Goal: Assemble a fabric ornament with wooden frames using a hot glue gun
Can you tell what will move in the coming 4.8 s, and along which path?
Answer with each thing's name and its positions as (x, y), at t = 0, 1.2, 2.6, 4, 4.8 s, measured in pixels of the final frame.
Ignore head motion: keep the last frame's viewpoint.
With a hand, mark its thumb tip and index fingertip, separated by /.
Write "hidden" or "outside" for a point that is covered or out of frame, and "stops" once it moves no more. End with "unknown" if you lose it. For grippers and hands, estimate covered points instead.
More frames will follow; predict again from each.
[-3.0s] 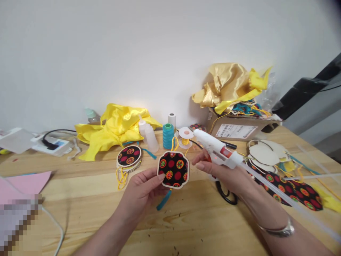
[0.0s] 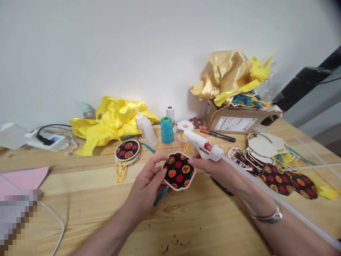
scalloped wooden fabric ornament with yellow loop and teal tassel: (178, 171) (176, 170) (172, 164) (167, 162) (167, 166)
white hot glue gun: (203, 145) (201, 146) (202, 145) (222, 152) (210, 166)
left hand: (171, 169)/(168, 158) (181, 186)/(171, 168) (173, 173)/(169, 157) (164, 166)/(167, 155) (163, 170)/(171, 162)
right hand: (190, 160)/(195, 163) (187, 160)/(194, 163) (185, 156)/(191, 160) (219, 166)/(211, 169) (198, 180)/(215, 183)

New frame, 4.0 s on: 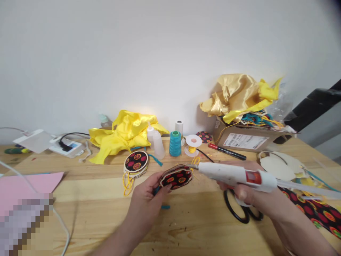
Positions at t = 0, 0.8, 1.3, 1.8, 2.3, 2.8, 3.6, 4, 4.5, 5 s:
scalloped wooden fabric ornament with yellow loop and teal tassel: (176, 178) (176, 182) (176, 182) (176, 180) (175, 176) (175, 177) (177, 179) (181, 184) (183, 186) (184, 186)
white hot glue gun: (237, 176) (225, 189) (226, 187) (227, 182) (243, 160) (247, 163) (244, 162) stops
left hand: (173, 182)/(176, 170) (171, 186)/(180, 178) (170, 185)/(179, 179) (169, 184)/(177, 176) (173, 181)/(171, 169) (173, 181)/(172, 167) (175, 185)/(175, 171) (177, 190)/(181, 178) (176, 191)/(183, 182) (177, 192)/(185, 180)
right hand: (234, 191)/(223, 191) (211, 203)/(228, 208) (211, 199)/(230, 204) (214, 195)/(233, 199) (228, 166)/(236, 171) (239, 159)/(241, 165) (216, 165)/(215, 158) (190, 177)/(185, 171) (194, 176)/(193, 183) (194, 176)/(195, 184)

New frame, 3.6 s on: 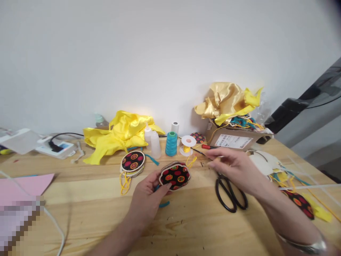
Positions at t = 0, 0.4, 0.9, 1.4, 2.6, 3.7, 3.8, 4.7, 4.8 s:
scalloped wooden fabric ornament with yellow loop and teal tassel: (175, 176) (179, 180) (181, 182) (182, 182) (186, 185) (186, 186) (181, 180) (176, 175) (177, 175)
left hand: (173, 181)/(172, 169) (175, 186)/(178, 175) (173, 187)/(180, 179) (174, 188)/(181, 176) (177, 195)/(183, 180) (182, 192)/(177, 173) (179, 187)/(172, 169) (175, 181)/(166, 165) (176, 181)/(166, 165)
right hand: (209, 162)/(208, 156) (187, 173)/(183, 167) (190, 172)/(189, 179) (191, 172)/(192, 179) (191, 170)/(195, 175) (194, 158)/(193, 170) (198, 150)/(193, 160) (186, 162)/(184, 173) (186, 162)/(184, 172)

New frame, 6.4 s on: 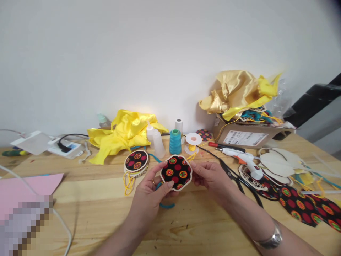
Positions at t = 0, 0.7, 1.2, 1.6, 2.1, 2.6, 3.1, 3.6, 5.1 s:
scalloped wooden fabric ornament with yellow loop and teal tassel: (176, 173) (176, 172) (176, 172) (177, 172) (182, 194) (185, 205) (187, 205) (192, 189) (185, 179)
left hand: (174, 179)/(166, 163) (175, 180)/(165, 163) (177, 180)/(165, 161) (178, 183)/(167, 161) (170, 176)/(177, 173) (181, 186)/(185, 189) (182, 186)/(186, 187) (181, 188)/(183, 188) (178, 184)/(178, 185)
right hand: (189, 162)/(190, 177) (185, 169)/(190, 179) (186, 167)/(190, 178) (187, 167)/(191, 178) (191, 182)/(197, 190) (193, 191)/(198, 199) (194, 191)/(200, 199) (199, 178)/(205, 186) (199, 162)/(198, 176)

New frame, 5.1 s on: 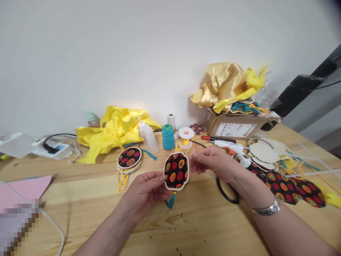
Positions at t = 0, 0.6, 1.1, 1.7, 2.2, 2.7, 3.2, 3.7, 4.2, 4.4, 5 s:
scalloped wooden fabric ornament with yellow loop and teal tassel: (177, 171) (178, 190) (171, 201) (209, 228) (175, 202) (175, 197) (172, 202) stops
black patterned fabric piece: (282, 189) (282, 189) (282, 189) (282, 189) (282, 189) (282, 189) (282, 189) (282, 189) (283, 183) (288, 186) (175, 190)
left hand: (170, 176)/(171, 178) (173, 190)/(175, 191) (171, 182)/(180, 204) (168, 176)/(174, 181) (155, 164)/(152, 169) (160, 167)/(151, 190) (163, 170)/(166, 171) (162, 170)/(158, 193) (150, 163)/(153, 181) (150, 163)/(152, 181) (160, 170)/(175, 168)
right hand: (190, 154)/(189, 167) (192, 171)/(182, 141) (182, 182)/(176, 173) (207, 209)/(205, 206) (180, 185)/(185, 188) (182, 180)/(185, 188) (182, 170)/(185, 180) (199, 182)/(197, 190) (279, 191)/(278, 197) (294, 189)/(290, 194) (182, 176)/(186, 183)

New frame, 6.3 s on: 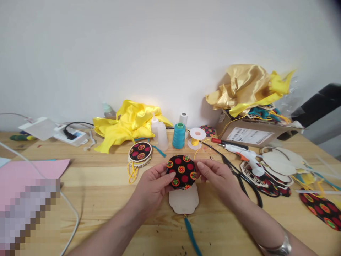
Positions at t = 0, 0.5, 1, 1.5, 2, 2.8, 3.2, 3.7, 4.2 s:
black patterned fabric piece: (182, 172) (185, 171) (185, 171) (185, 171) (183, 176) (304, 244) (304, 244) (304, 244) (308, 213)
black patterned fabric piece: (321, 210) (321, 210) (321, 210) (321, 210) (321, 210) hidden hidden (192, 193) (187, 179)
left hand: (179, 172)/(180, 163) (173, 166)/(179, 167) (180, 173)/(182, 172) (175, 176)/(179, 173) (173, 165)/(177, 169) (172, 164)/(174, 169) (171, 164)/(174, 169) (189, 188)/(191, 175) (180, 174)/(182, 172)
right hand: (195, 164)/(190, 165) (193, 167)/(195, 173) (193, 166)/(194, 172) (194, 166)/(195, 172) (194, 168)/(196, 175) unknown

